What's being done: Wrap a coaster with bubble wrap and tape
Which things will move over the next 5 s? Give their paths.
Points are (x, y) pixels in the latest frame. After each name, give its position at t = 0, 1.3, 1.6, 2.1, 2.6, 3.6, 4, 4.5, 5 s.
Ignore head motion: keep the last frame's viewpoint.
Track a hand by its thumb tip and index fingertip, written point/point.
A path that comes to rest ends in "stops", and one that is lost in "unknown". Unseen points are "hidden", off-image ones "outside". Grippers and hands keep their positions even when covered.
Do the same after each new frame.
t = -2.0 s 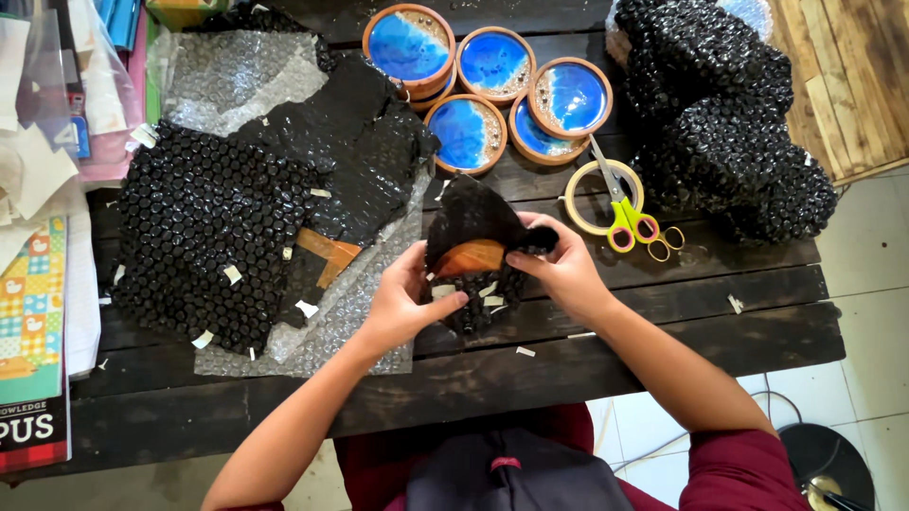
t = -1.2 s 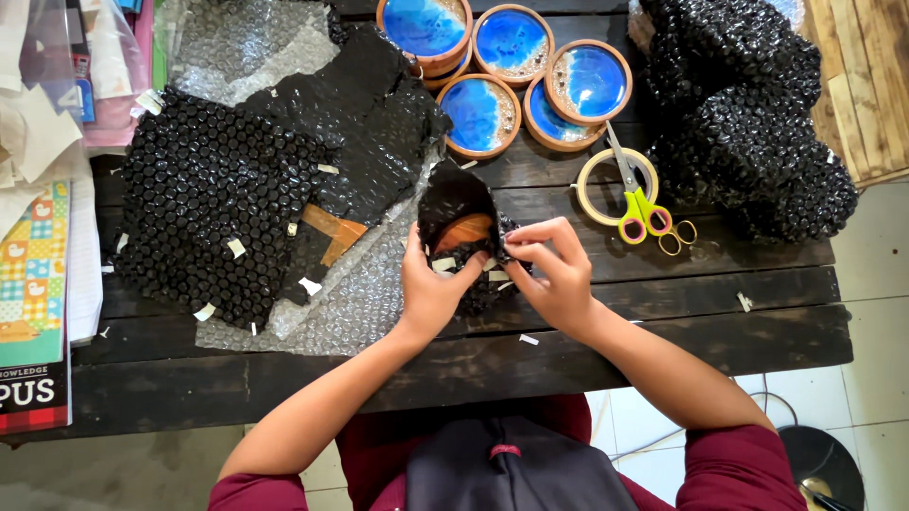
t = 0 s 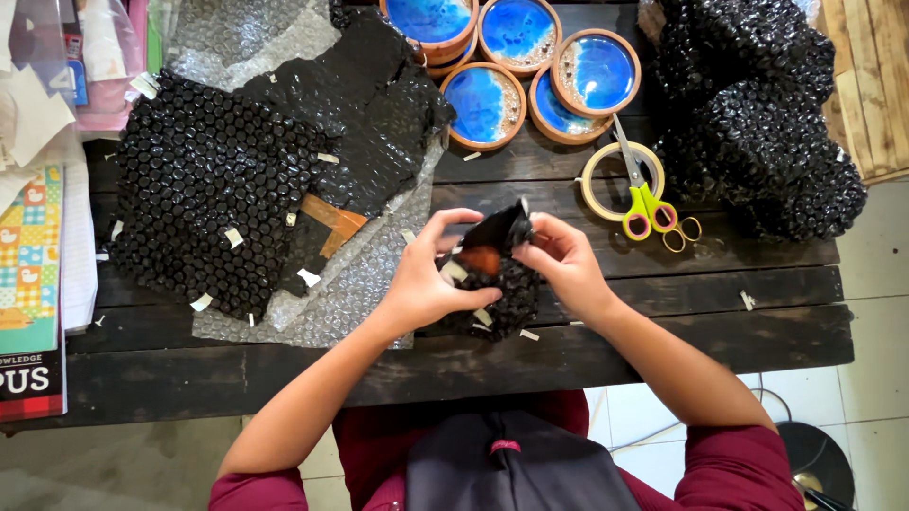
coaster in black bubble wrap: (490, 275) (478, 276) stops
left hand: (497, 296)/(484, 212) (489, 268)/(460, 213) (480, 267)/(459, 214) (455, 262)/(448, 204) (470, 243)/(464, 210) (453, 234)/(449, 213) (448, 245)/(455, 223) (457, 267)/(479, 235) (474, 289)/(480, 263)
right hand: (509, 251)/(508, 239) (506, 259)/(494, 262) (502, 268)/(489, 265) (473, 313)/(474, 267) (471, 305)/(473, 265) (460, 323)/(471, 270) (459, 327)/(473, 270) (464, 335)/(476, 270) (505, 275)/(488, 272)

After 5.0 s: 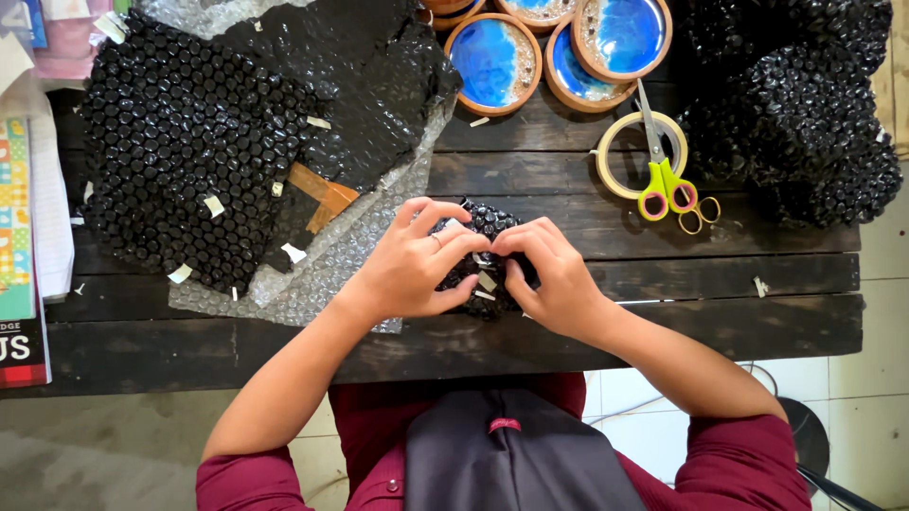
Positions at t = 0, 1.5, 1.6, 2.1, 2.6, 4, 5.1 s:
coaster in black bubble wrap: (480, 257) (493, 224) (487, 229) stops
green and pink handled scissors: (660, 168) (653, 160) (662, 152) (613, 168) (601, 188) (624, 139) (630, 123)
roll of cream tape: (641, 155) (641, 155) (641, 155) (641, 155) (599, 158) (617, 165) (618, 126)
left hand: (477, 271)/(485, 244) (533, 272)/(510, 204) (546, 240)/(510, 214) (547, 150)/(543, 136) (571, 161)/(563, 156) (575, 166)/(578, 172) (556, 141)/(551, 143)
right hand: (511, 258)/(493, 253) (654, 200)/(675, 168) (659, 197)/(678, 169) (603, 182)/(627, 152) (576, 193)/(599, 172) (672, 110)/(668, 127) (635, 179)/(667, 130)

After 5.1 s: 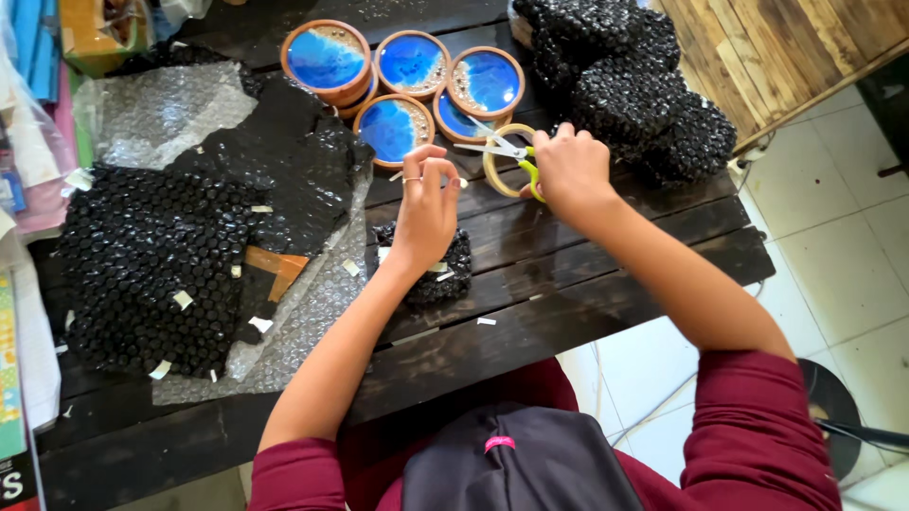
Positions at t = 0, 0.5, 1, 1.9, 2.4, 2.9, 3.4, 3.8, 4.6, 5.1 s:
coaster in black bubble wrap: (423, 264) (423, 264) (423, 264) (423, 264) (421, 255) (419, 253) (422, 247) (422, 242) (427, 247) (432, 246)
left hand: (451, 177)/(448, 180) (459, 182)/(455, 185) (466, 186)/(463, 189) (449, 173)/(447, 173) (374, 155)/(383, 144) (436, 296)/(422, 224) (441, 274)/(397, 216) (399, 252)/(397, 238) (417, 255)/(409, 251) (418, 246)/(408, 247)
right hand: (539, 196)/(547, 152) (519, 159)/(509, 115) (522, 211)/(532, 153) (461, 181)/(463, 173) (438, 253)/(438, 258) (437, 248)/(440, 252) (455, 244)/(443, 245) (456, 219)/(456, 225) stops

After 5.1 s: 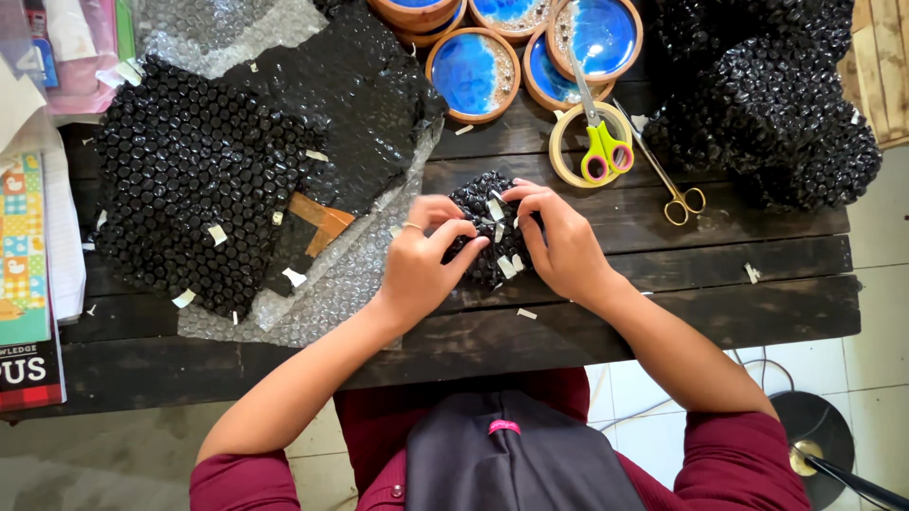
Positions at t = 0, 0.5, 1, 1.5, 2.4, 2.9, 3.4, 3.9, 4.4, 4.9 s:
left hand: (479, 235)/(468, 235) (487, 262)/(478, 240) (485, 260)/(481, 258) (493, 261)/(491, 251) (488, 241)/(484, 244) stops
right hand: (521, 214)/(521, 220) (523, 214)/(521, 220) (523, 210)/(521, 217) (525, 212)/(524, 219) (547, 198)/(547, 202) (513, 209)/(508, 210) (523, 190)/(521, 194) (620, 143)/(616, 142) (585, 206)/(589, 206) (547, 213)/(549, 210)

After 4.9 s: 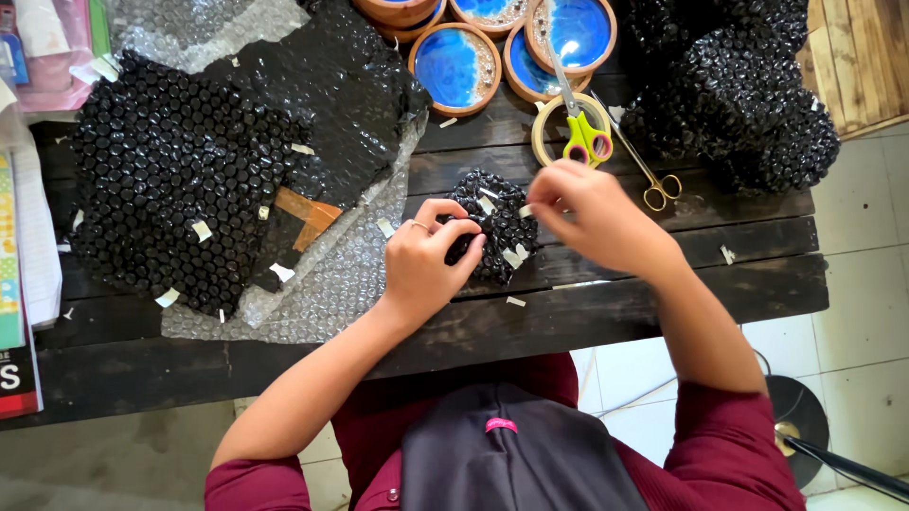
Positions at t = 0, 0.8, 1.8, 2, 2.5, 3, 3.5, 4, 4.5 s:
coaster in black bubble wrap: (490, 227) (489, 230) (489, 230) (491, 227) (482, 230) (501, 216) (461, 186) (451, 181) (453, 183)
left hand: (477, 233)/(474, 235) (478, 235)/(473, 234) (477, 235)/(470, 230) (477, 231)/(470, 230) (469, 229)/(466, 223) (496, 259)/(473, 209) (437, 194)/(438, 166) (427, 198)/(420, 155) (589, 419)/(576, 412)
right hand: (537, 200)/(540, 197) (489, 220)/(502, 207) (491, 215)/(498, 192) (489, 212)/(508, 149) (492, 211)/(498, 184) (500, 207)/(520, 183) (463, 229)/(468, 230) (485, 194)/(492, 143) (485, 195)/(493, 150)

